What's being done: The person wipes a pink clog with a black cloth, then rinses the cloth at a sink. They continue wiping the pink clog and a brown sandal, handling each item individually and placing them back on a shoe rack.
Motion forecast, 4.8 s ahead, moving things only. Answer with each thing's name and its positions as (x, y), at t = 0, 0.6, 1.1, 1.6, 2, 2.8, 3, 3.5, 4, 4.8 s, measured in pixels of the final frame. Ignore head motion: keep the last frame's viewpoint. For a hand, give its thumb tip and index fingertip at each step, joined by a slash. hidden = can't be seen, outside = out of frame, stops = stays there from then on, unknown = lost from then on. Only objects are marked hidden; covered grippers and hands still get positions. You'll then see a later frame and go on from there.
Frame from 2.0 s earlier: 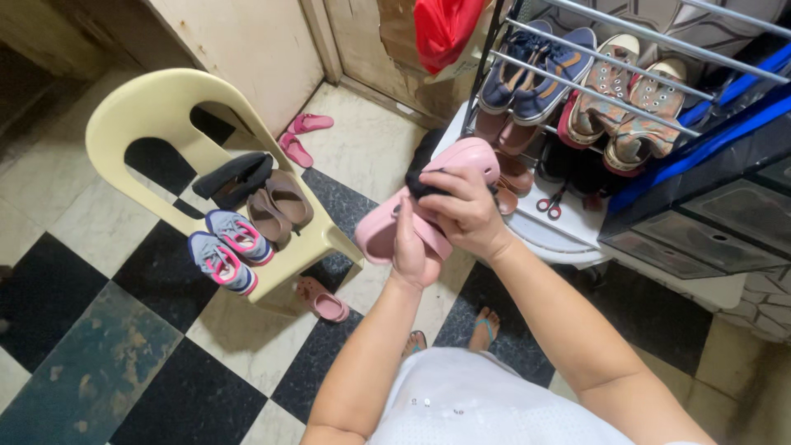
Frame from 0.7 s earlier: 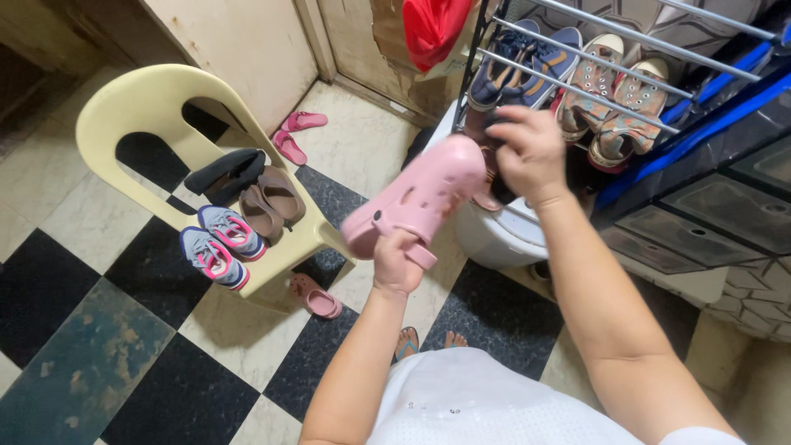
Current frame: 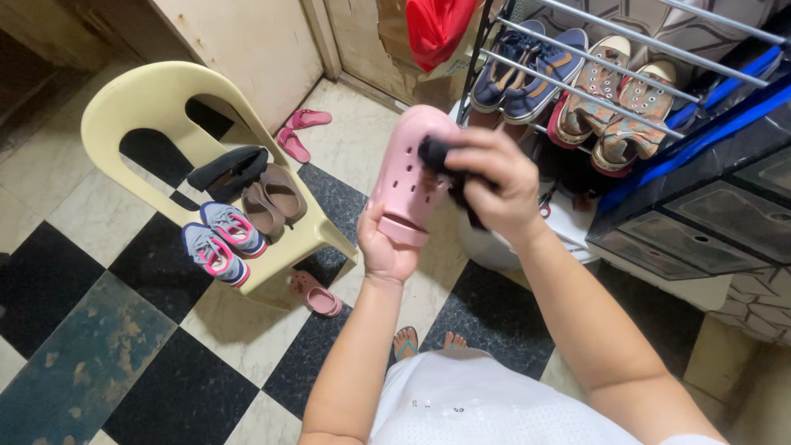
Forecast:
pink clog: (412, 173) (397, 190) (391, 182) (377, 179) (363, 167) (378, 153) (404, 166) (404, 174) (381, 189) (369, 194)
black cloth: (447, 167) (444, 136) (399, 157) (433, 170) (439, 190) (443, 194) (439, 122) (436, 128) (480, 138) (416, 153)
left hand: (378, 200)/(397, 173) (403, 199)/(418, 180) (392, 203)/(405, 175) (374, 203)/(385, 176) (346, 199)/(357, 172) (347, 181)/(368, 157) (378, 188)/(399, 164) (373, 195)/(387, 169) (377, 214)/(365, 190) (385, 204)/(380, 188)
right hand: (474, 182)/(455, 161) (441, 178)/(423, 157) (426, 190)/(408, 162) (451, 198)/(434, 175) (463, 204)/(445, 183) (463, 201)/(450, 171) (445, 167)/(431, 135) (451, 170)/(436, 142) (502, 152)/(491, 120) (458, 170)/(440, 142)

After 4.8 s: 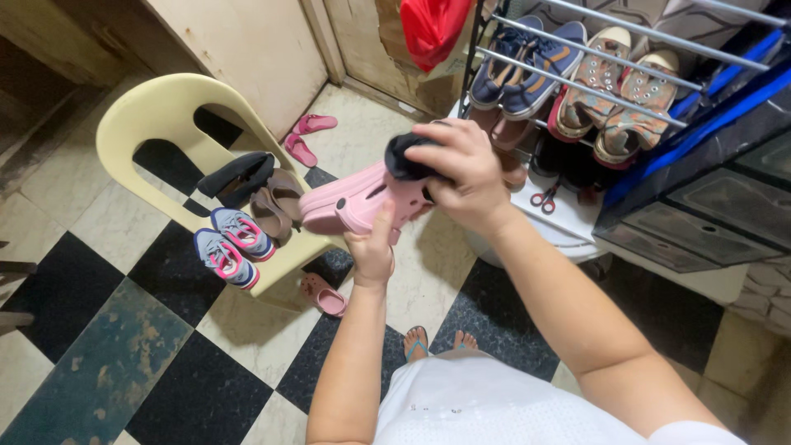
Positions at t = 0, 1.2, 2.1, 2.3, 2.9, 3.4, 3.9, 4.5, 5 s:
pink clog: (368, 198) (377, 165) (342, 151) (374, 152) (364, 135) (373, 174) (336, 148) (378, 152) (334, 168)
black cloth: (409, 156) (422, 179) (444, 175) (401, 110) (432, 236) (436, 164) (428, 229) (435, 174) (421, 177)
left hand: (384, 207)/(378, 192) (357, 186)/(366, 164) (310, 179)/(321, 151) (352, 179)/(367, 155) (317, 186)/(346, 146) (364, 171)/(366, 168) (310, 166)/(324, 148) (349, 166)/(373, 149) (324, 179)/(342, 153)
right hand: (451, 171)/(431, 144) (430, 209)/(421, 176) (465, 187)/(452, 153) (430, 160)/(407, 120) (451, 197)/(436, 196) (449, 174)/(441, 142) (440, 255)/(418, 236) (442, 181)/(423, 150) (436, 176)/(427, 143)

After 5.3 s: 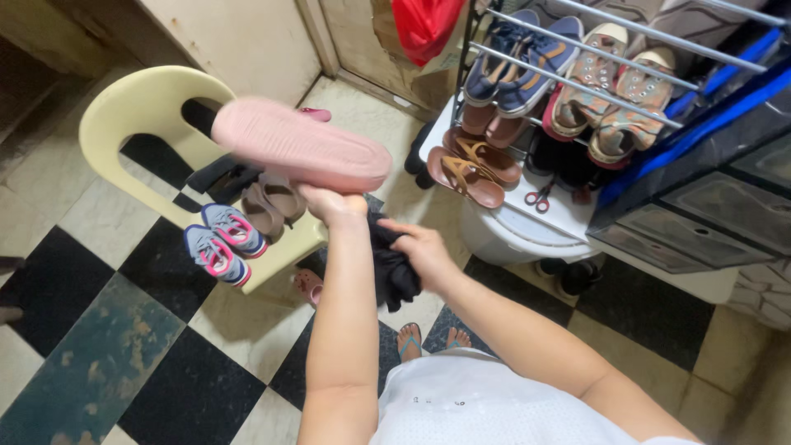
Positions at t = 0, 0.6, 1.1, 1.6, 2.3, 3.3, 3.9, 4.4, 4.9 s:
pink clog: (303, 146) (372, 191) (388, 200) (370, 187) (348, 157) (323, 256) (295, 351) (269, 342) (278, 320)
black cloth: (392, 263) (414, 163) (426, 167) (424, 154) (434, 211) (403, 264) (364, 345) (338, 355) (343, 348)
left hand: (292, 168)/(305, 146) (410, 211)/(406, 207) (323, 197)/(331, 196) (338, 208)/(375, 181) (351, 207)/(329, 163) (316, 279)/(332, 260) (292, 358)/(321, 350) (268, 355)/(291, 342) (285, 336)/(307, 325)
right hand: (398, 243)/(385, 219) (401, 190)/(417, 153) (418, 174)/(419, 151) (423, 165)/(416, 134) (430, 208)/(410, 191) (379, 252)/(373, 223) (343, 337)/(338, 321) (319, 354)/(312, 342) (322, 339)/(315, 321)

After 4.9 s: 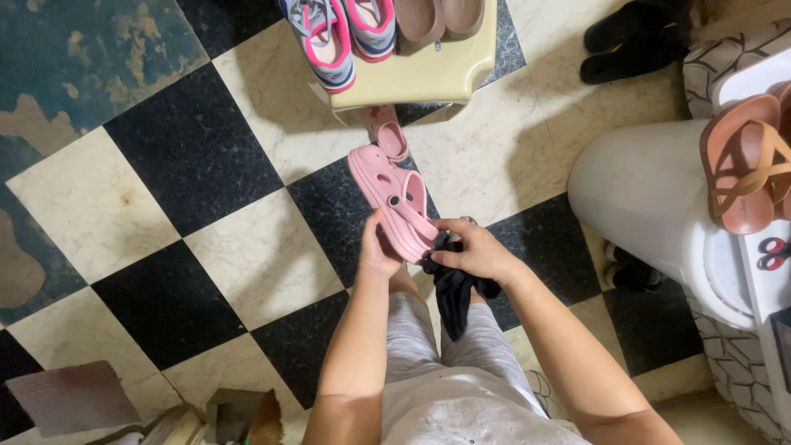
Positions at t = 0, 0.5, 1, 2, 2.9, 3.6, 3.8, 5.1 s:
pink clog: (393, 204) (455, 186) (423, 144) (444, 140) stops
black cloth: (455, 287) (475, 231) (465, 144) (657, 251) (761, 304) (752, 300) (782, 321) outside
brown sandal with tan straps: (742, 163) (742, 163) (742, 163) (742, 163) (742, 163) (756, 169) outside (780, 176)
left hand: (374, 209)/(396, 202) (423, 217)/(416, 214) (427, 186)/(420, 173) (678, 214)/(662, 204) (687, 144)/(685, 151) (761, 177)/(736, 191) outside outside
right hand: (434, 261)/(429, 225) (444, 220)/(444, 213) (432, 161)/(435, 159) (681, 266)/(701, 234) (790, 305)/(790, 292) (770, 295)/(774, 279) outside (785, 340)/outside

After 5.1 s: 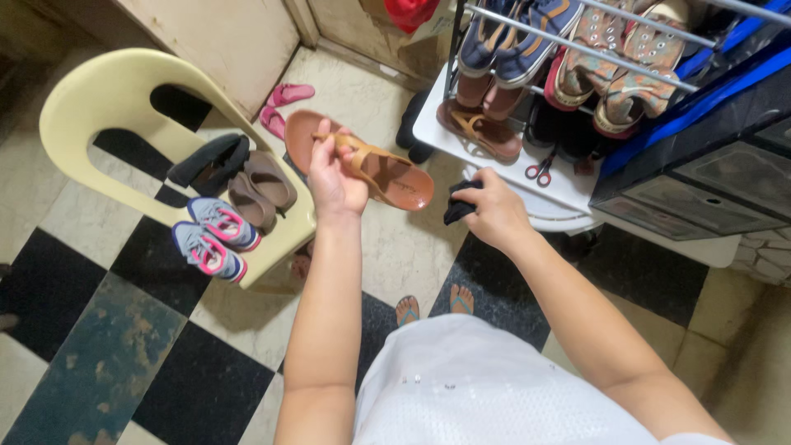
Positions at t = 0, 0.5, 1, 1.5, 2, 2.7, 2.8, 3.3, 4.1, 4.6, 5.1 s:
black cloth: (461, 201) (482, 202) (420, 196) (457, 186) (413, 149) (421, 184) (424, 192) (529, 219) (571, 252) (536, 208) (549, 211)
brown sandal with tan straps: (361, 161) (367, 165) (388, 176) (358, 168) (391, 201) (394, 204) (403, 203) (465, 198) (513, 190) (504, 201) (507, 202)
left hand: (327, 138)/(325, 118) (359, 149)/(363, 131) (352, 142)/(392, 139) (367, 148)/(367, 142) (385, 141)/(393, 148) (392, 153)/(396, 163) (394, 156)/(398, 165) (472, 167)/(468, 174) (532, 211)/(501, 183) (507, 215)/(497, 195) (513, 221)/(500, 198)
right hand: (459, 215)/(449, 194) (486, 198)/(475, 174) (441, 219)/(416, 192) (465, 199)/(445, 177) (420, 175)/(401, 146) (431, 212)/(411, 200) (435, 220)/(416, 205) (533, 227)/(523, 208) (575, 255)/(582, 236) (538, 236)/(527, 220) (540, 228)/(536, 209)

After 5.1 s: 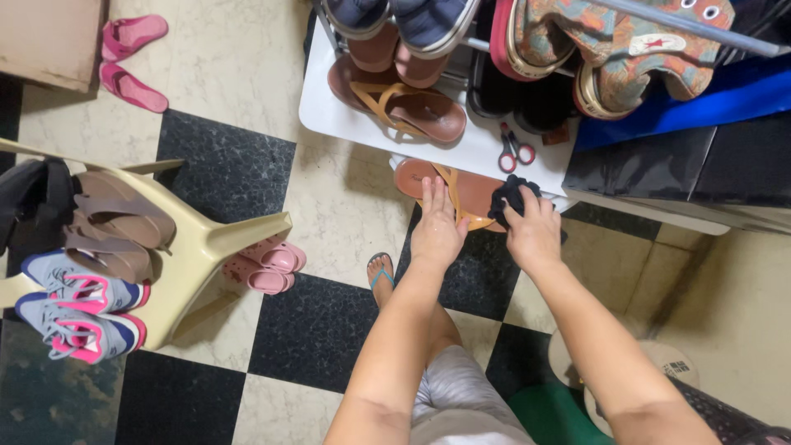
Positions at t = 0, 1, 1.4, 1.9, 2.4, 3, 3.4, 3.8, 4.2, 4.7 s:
black cloth: (513, 199) (504, 201) (530, 208) (396, 184) (402, 185) (408, 189) (357, 187) (397, 170) (410, 228) (436, 225)
left hand: (467, 221)/(447, 188) (454, 235)/(443, 183) (439, 222)/(432, 200) (414, 204)/(419, 177) (422, 208)/(434, 189) (452, 216)/(461, 207) (365, 199)/(360, 172) (414, 180)/(386, 162) (399, 225)/(403, 213) (440, 238)/(430, 213)
right hand: (502, 224)/(495, 198) (492, 225)/(483, 205) (524, 232)/(525, 197) (460, 211)/(495, 178) (461, 215)/(493, 179) (465, 209)/(500, 173) (471, 213)/(488, 177) (467, 227)/(474, 195) (468, 213)/(484, 170) (486, 193)/(499, 160)

